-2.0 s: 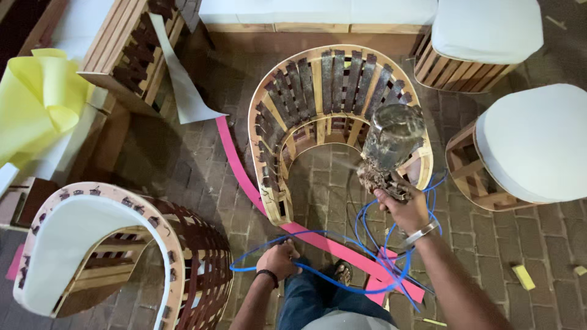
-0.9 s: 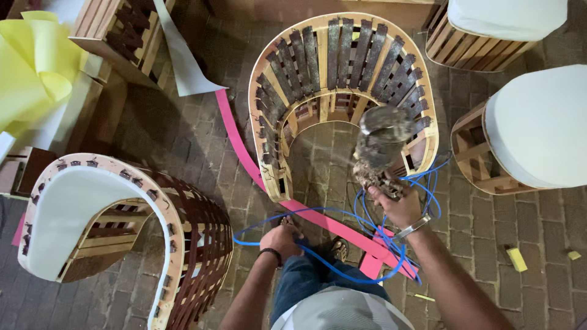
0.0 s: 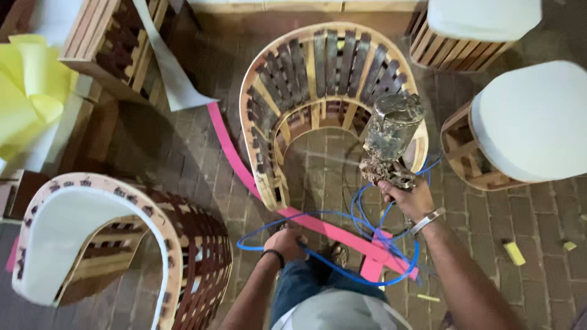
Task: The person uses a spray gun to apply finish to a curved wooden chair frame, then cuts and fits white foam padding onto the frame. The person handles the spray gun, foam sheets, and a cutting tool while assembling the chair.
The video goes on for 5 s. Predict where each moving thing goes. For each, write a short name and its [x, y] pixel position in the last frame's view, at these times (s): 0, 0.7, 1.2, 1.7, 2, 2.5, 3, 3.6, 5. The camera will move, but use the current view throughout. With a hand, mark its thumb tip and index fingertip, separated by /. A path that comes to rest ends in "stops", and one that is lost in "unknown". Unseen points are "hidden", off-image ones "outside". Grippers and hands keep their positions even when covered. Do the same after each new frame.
metal spray gun with cup: [389, 142] [408, 139] [455, 144] [479, 166] [481, 188] [442, 242] outside outside outside
blue air hose: [319, 258] [315, 255] [321, 253] [318, 255] [310, 255] [275, 262] [270, 291] outside outside
left hand: [305, 258]/[303, 242] [300, 256]/[299, 240] [304, 254]/[304, 240] [300, 252]/[301, 239] [289, 243]/[291, 235] [269, 248]/[273, 244] [263, 282]/[274, 270] outside outside
right hand: [383, 184]/[389, 163] [390, 179]/[405, 160] [421, 182]/[438, 168] [441, 198]/[455, 189] [432, 214]/[443, 206] [395, 264]/[424, 263] outside outside outside

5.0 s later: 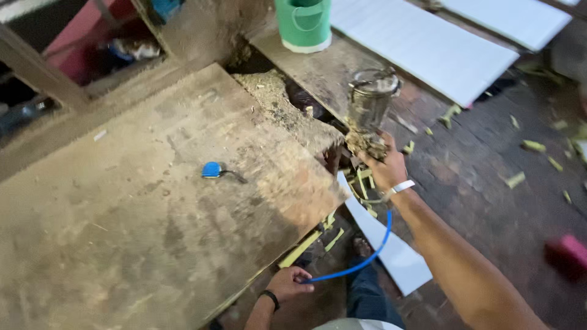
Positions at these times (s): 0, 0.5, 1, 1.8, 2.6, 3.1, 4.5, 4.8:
metal spray gun with cup: [370, 112] [322, 62] [318, 56] stops
blue air hose: [326, 277] [328, 194] [339, 163] stops
white foam sheet: [417, 41] [417, 41] [417, 41] [339, 59] [396, 123] [487, 269] outside [462, 257]
left hand: [311, 289]/[308, 279] [316, 205]/[308, 202] [327, 174]/[323, 171] [333, 130]/[332, 132] [332, 93]/[338, 100] [423, 152]/[423, 155] [494, 286]/[497, 285] [421, 235]/[417, 233]
right hand: [361, 154]/[379, 133] [329, 87]/[337, 72] [323, 84]/[334, 68] [390, 93]/[404, 96] [509, 166]/[499, 165] outside outside outside

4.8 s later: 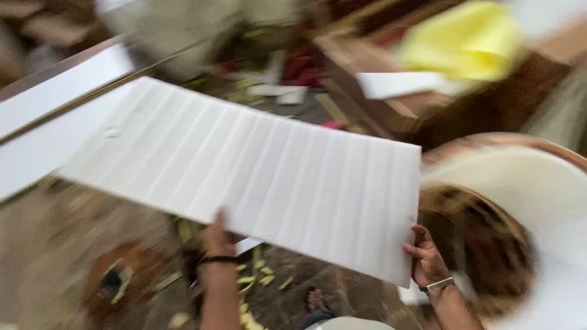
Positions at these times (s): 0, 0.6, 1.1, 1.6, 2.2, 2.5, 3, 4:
white foam sheet: [257, 174] [143, 226] [80, 262] [71, 184] [71, 184] [71, 184] [71, 184] [5, 211]
left hand: [221, 205]/[223, 205] [178, 251]/[175, 259] [159, 284]/[151, 308] [224, 169]/[217, 165] [252, 149]/[252, 145] [168, 207]/[165, 207] [159, 284]/[156, 285] [81, 211]/[57, 214]
right hand: [404, 245]/[409, 227] [259, 201]/[252, 189] [222, 201]/[214, 201] [303, 178]/[304, 176] [291, 162]/[291, 161] [216, 169]/[213, 170] [188, 245]/[173, 246] [99, 175]/[98, 176]

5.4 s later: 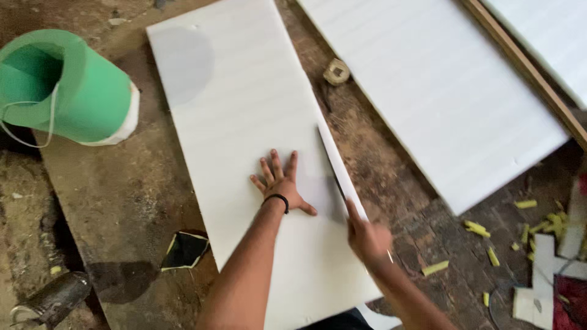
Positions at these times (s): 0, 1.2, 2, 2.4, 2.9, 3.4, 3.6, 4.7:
white foam sheet: [257, 151] [271, 160] [239, 260] [216, 291] [242, 292] outside outside hidden
long metal cutting blade: [336, 179] [479, 287] [408, 151] [340, 130] [323, 171] hidden hidden hidden
tapered white foam strip: [341, 170] [341, 170] [425, 128] [368, 118] [406, 140] hidden hidden hidden
left hand: [313, 215]/[292, 150] [333, 241]/[322, 177] [306, 314]/[291, 241] outside outside outside outside outside
right hand: [349, 219]/[348, 197] outside/[486, 313] [452, 196]/[441, 191] [375, 164]/[370, 158] [341, 197]/[338, 182] [204, 290]/[109, 309] outside outside

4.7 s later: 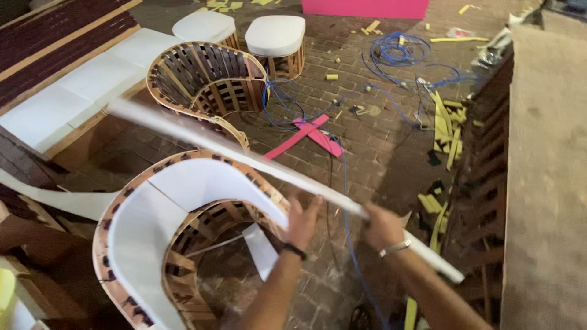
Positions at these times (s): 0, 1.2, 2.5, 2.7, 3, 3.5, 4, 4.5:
white foam sheet: [280, 172] [253, 29] [218, 53] [217, 56] [213, 60] stops
left hand: [321, 196]/[302, 185] [222, 53]/[211, 54] [198, 64]/[192, 62] [197, 69]/[191, 67] [191, 68]/[185, 66] [186, 63]/[180, 59] [188, 62]/[180, 56] [180, 67]/[175, 61]
right hand: [368, 220]/[360, 202] [311, 47]/[315, 41] [261, 61]/[261, 57] [260, 61]/[260, 58] [261, 66]/[263, 63] [262, 64]/[259, 61] [260, 61]/[258, 53] [259, 59]/[254, 52]

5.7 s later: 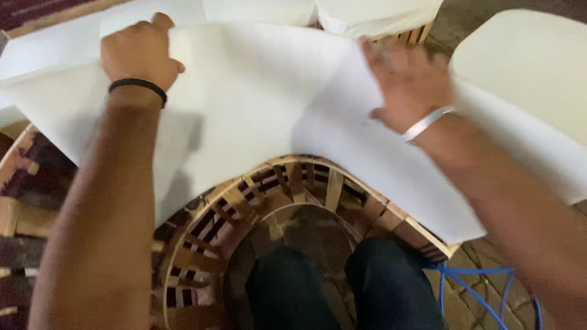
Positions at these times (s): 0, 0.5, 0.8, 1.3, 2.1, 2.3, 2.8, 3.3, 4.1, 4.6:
white foam sheet: [293, 96] [279, 91] [265, 88] [249, 93] [319, 116] [312, 116] [331, 117] [331, 95] [325, 112] [335, 98]
left hand: [179, 68]/[159, 30] [178, 53]/[175, 30] [173, 54]/[160, 22] [113, 120]/[32, 110] [155, 158]/[108, 153] [154, 165]/[134, 167] [187, 170]/[165, 171] [203, 171]/[167, 168] [205, 196]/[164, 195] [192, 196]/[150, 195]
right hand: [372, 119]/[366, 42] [333, 114]/[316, 66] [304, 131]/[277, 101] [308, 134]/[275, 117] [357, 190]/[340, 180] [399, 240]/[388, 226] [472, 224]/[488, 214] [453, 234]/[464, 221] [491, 254]/[508, 249] [518, 238]/[530, 242]

